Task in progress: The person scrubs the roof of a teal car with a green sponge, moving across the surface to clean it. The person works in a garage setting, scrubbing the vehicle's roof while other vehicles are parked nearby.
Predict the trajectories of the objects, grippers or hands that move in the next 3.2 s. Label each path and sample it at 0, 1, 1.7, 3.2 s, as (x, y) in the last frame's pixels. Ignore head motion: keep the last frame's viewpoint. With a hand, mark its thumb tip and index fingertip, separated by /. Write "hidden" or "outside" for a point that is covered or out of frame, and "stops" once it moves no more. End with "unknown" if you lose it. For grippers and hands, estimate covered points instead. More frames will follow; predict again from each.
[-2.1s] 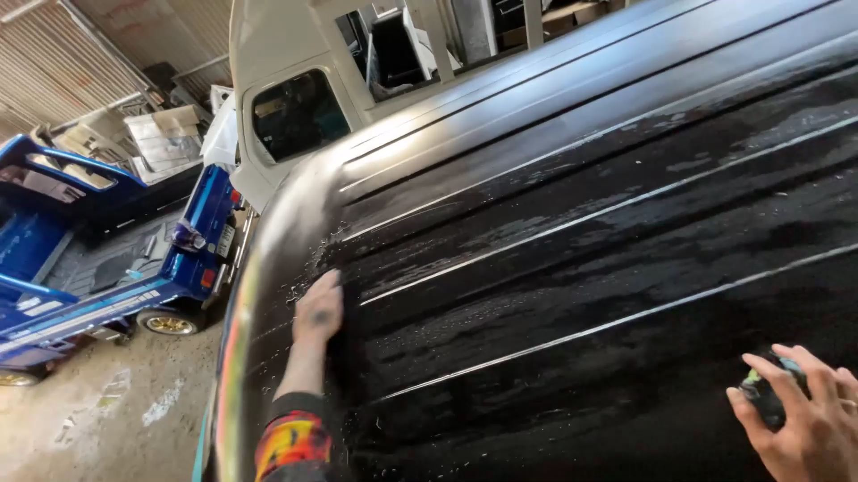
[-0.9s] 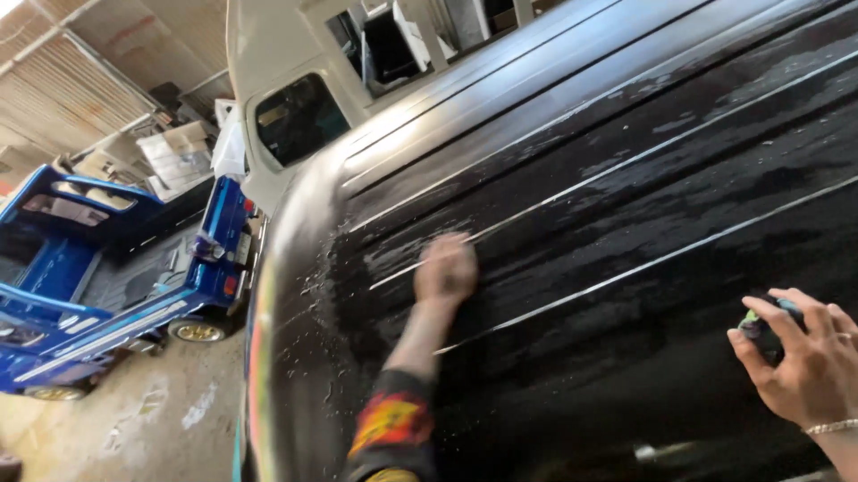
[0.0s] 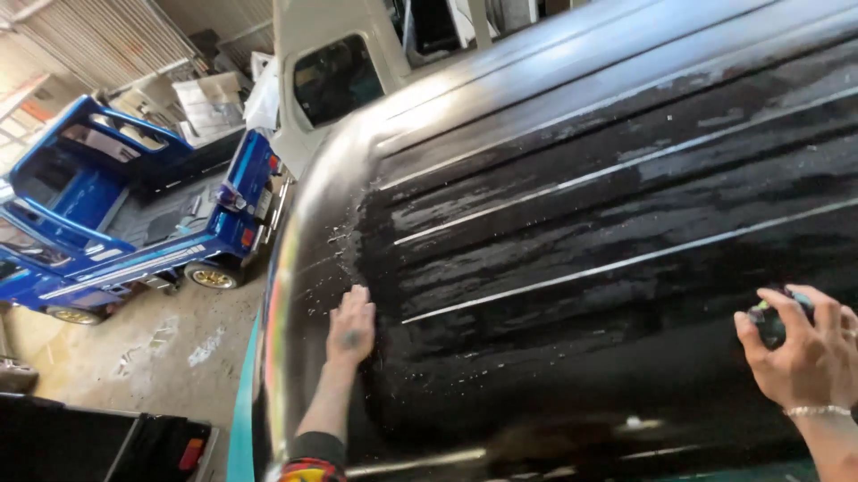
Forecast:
green sponge: (774, 319) (783, 324) (548, 259) (478, 262)
left hand: (369, 307)/(364, 289) (565, 277)/(567, 245) (446, 328)/(445, 305) (525, 314)/(522, 310)
right hand: (745, 317)/(764, 295) (752, 318)/(769, 295) (528, 249)/(538, 247) (466, 279)/(462, 278)

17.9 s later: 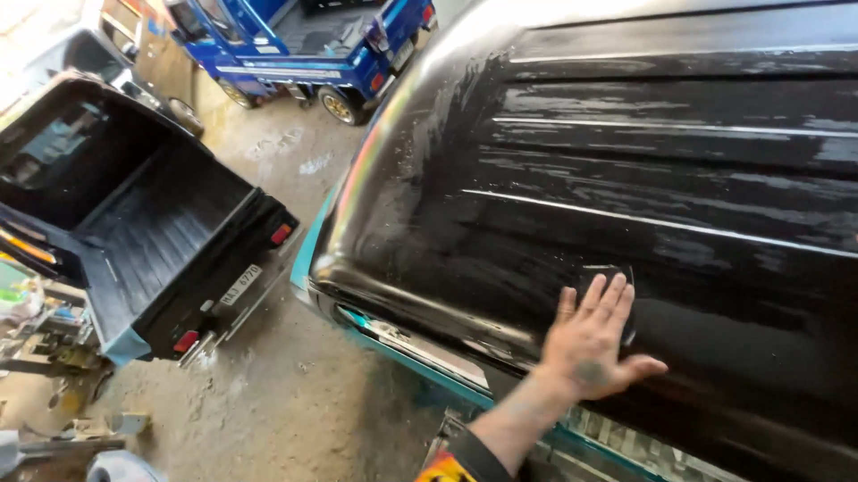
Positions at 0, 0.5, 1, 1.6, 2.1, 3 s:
green sponge: hidden hidden (820, 251) (351, 317) (299, 212) (345, 229)
black sandpaper piece: (610, 292) (575, 292) (615, 300) hidden hidden (451, 215)
left hand: (658, 373)/(631, 290) (618, 360)/(597, 296) (681, 363)/(644, 285) (342, 297)/(345, 284) (328, 222)/(321, 191) (351, 226)/(349, 215)

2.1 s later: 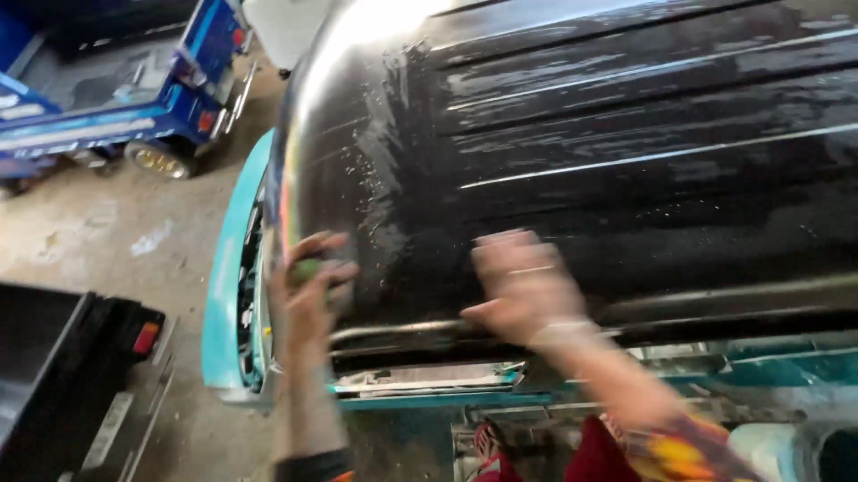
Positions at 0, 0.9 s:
green sponge: (307, 273) (343, 277)
left hand: (355, 270)/(324, 235) (351, 270)/(341, 258)
right hand: (469, 325)/(486, 262) (452, 281)/(444, 215)

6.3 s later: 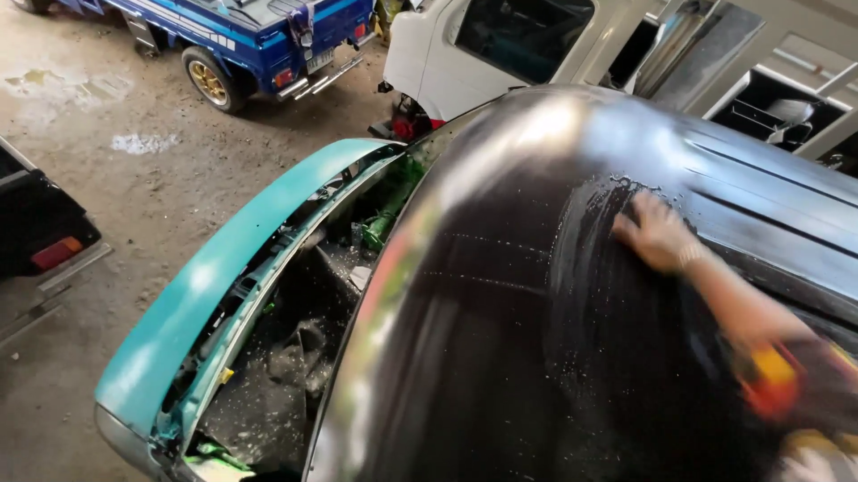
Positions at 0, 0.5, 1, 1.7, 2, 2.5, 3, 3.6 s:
right hand: (615, 217)/(637, 191) (564, 224)/(580, 188) (555, 275)/(568, 231) outside/(520, 426) outside/(483, 427) outside outside outside

